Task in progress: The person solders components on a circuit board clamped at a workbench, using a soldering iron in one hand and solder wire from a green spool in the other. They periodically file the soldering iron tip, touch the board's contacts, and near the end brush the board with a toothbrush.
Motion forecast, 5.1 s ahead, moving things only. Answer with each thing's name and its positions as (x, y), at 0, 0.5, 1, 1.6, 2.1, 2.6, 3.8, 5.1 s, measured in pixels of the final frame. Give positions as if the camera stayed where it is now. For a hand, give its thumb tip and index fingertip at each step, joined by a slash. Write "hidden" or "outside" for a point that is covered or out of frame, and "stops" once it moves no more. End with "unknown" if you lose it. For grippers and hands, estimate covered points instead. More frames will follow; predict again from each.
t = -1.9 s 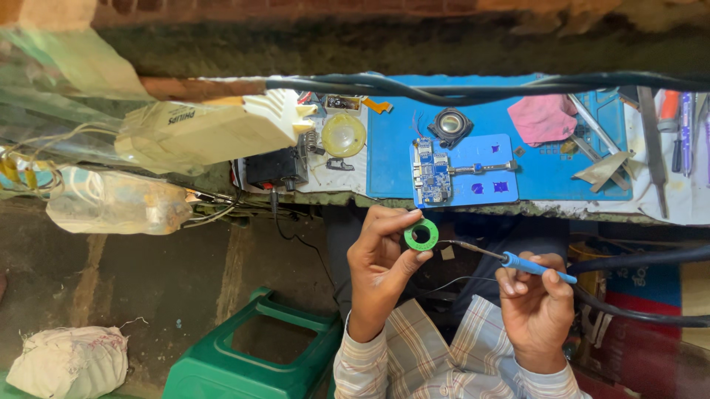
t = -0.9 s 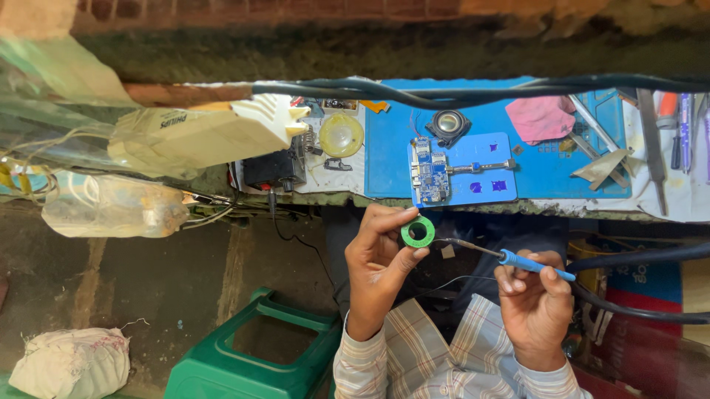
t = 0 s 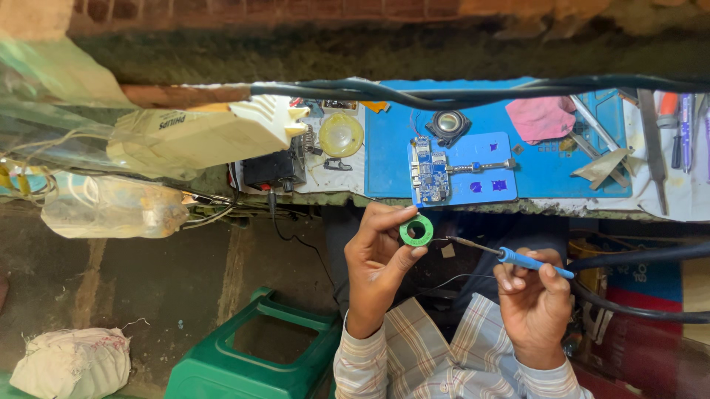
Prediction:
blue-handled soldering iron: (510, 256) (511, 257) (511, 257) (511, 257) (510, 256) (509, 257) (368, 145) (524, 231)
green solder wire spool: (416, 231) (414, 230) (416, 229) (417, 227) (416, 226) (410, 218) (337, 191) (404, 230)
left hand: (425, 245)/(412, 209) (424, 245)/(412, 209) (426, 246)/(412, 208) (425, 243)/(412, 207) (425, 241)/(411, 207) (415, 229)/(402, 197) (346, 199)/(322, 185) (415, 242)/(390, 215)
right hand: (549, 267)/(536, 265) (549, 268)/(536, 266) (550, 268)/(537, 266) (550, 268)/(537, 266) (548, 268)/(536, 266) (550, 269)/(537, 266) (373, 153)/(368, 138) (574, 241)/(556, 242)

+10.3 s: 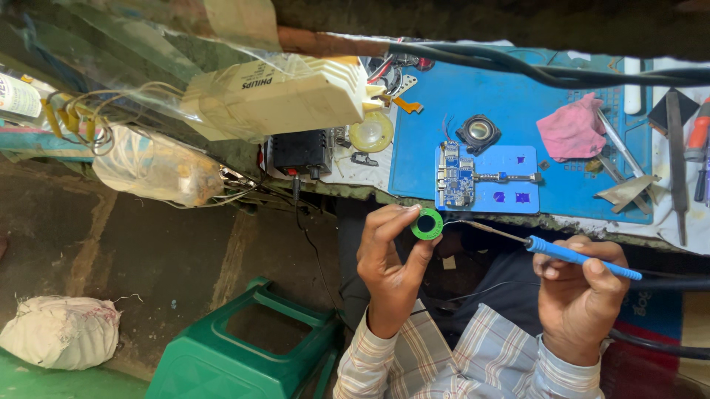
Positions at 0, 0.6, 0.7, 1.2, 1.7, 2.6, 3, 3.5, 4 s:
blue-handled soldering iron: (549, 248) (549, 248) (549, 248) (550, 249) (573, 243) (562, 240) (568, 241) (553, 234) (560, 237)
green solder wire spool: (427, 224) (427, 224) (427, 224) (429, 224) (419, 186) (408, 166) stops
left hand: (435, 235)/(417, 210) (435, 234)/(418, 210) (435, 234)/(418, 210) (435, 233)/(419, 210) (422, 199)/(410, 175) (325, 177)/(315, 173) (347, 183)/(333, 179) (416, 181)/(410, 157) (419, 179)/(399, 149)
right hand: (590, 266)/(577, 266) (590, 265)/(577, 266) (588, 267)/(577, 266) (589, 268)/(578, 267) (612, 270)/(601, 266) (598, 264)/(590, 261) (603, 266)/(593, 263) (580, 259)/(578, 247) (571, 256)/(579, 251)

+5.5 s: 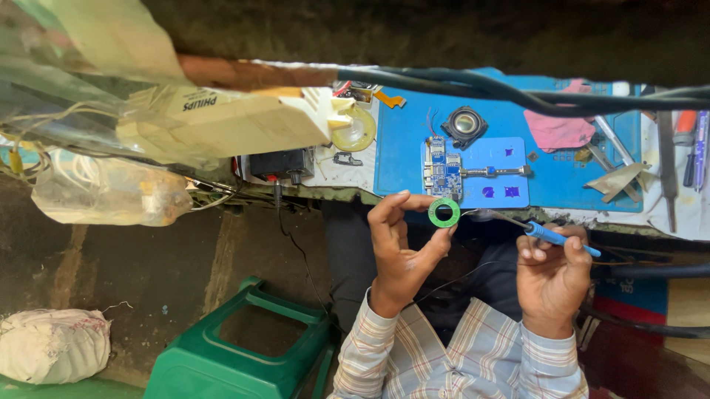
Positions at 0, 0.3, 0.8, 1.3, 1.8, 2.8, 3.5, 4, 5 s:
right hand: (578, 242)/(561, 243) (577, 242)/(561, 244) (578, 242)/(562, 244) (579, 243)/(565, 246) (579, 246)/(567, 244) (577, 253)/(569, 253) (572, 253)/(570, 250) (574, 253)/(569, 252) (577, 257)/(575, 259)

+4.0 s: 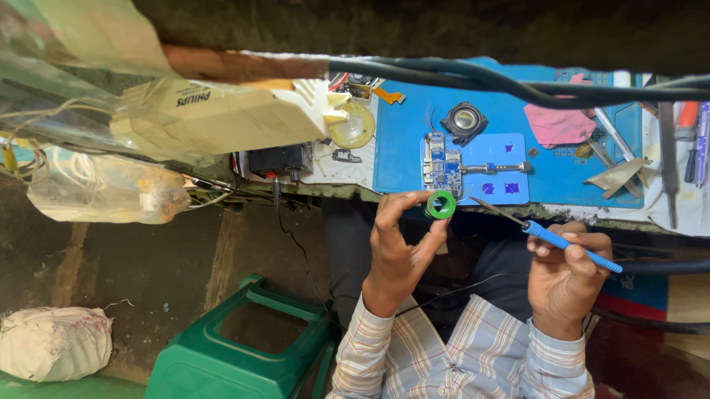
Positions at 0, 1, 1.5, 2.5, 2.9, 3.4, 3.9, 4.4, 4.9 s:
blue-handled soldering iron: (544, 234) (546, 238) (578, 246) (627, 302) (616, 288) (612, 282) (618, 287) (623, 284) (641, 281)
green solder wire spool: (440, 205) (439, 205) (400, 201) hidden hidden hidden hidden hidden hidden
left hand: (446, 216)/(414, 196) (444, 217)/(412, 200) (404, 215)/(371, 191) (547, 198)/(602, 166) (558, 197)/(608, 166) (559, 201)/(614, 169) (561, 201)/(616, 169) (559, 201)/(615, 169) (552, 200)/(605, 166)
right hand: (572, 248)/(568, 247) (576, 252)/(574, 254) (603, 267)/(600, 268) (636, 320)/(640, 309) (620, 297)/(631, 291) (615, 291)/(626, 287) (619, 293)/(626, 289) (628, 285)/(629, 286) (656, 288)/(653, 289)

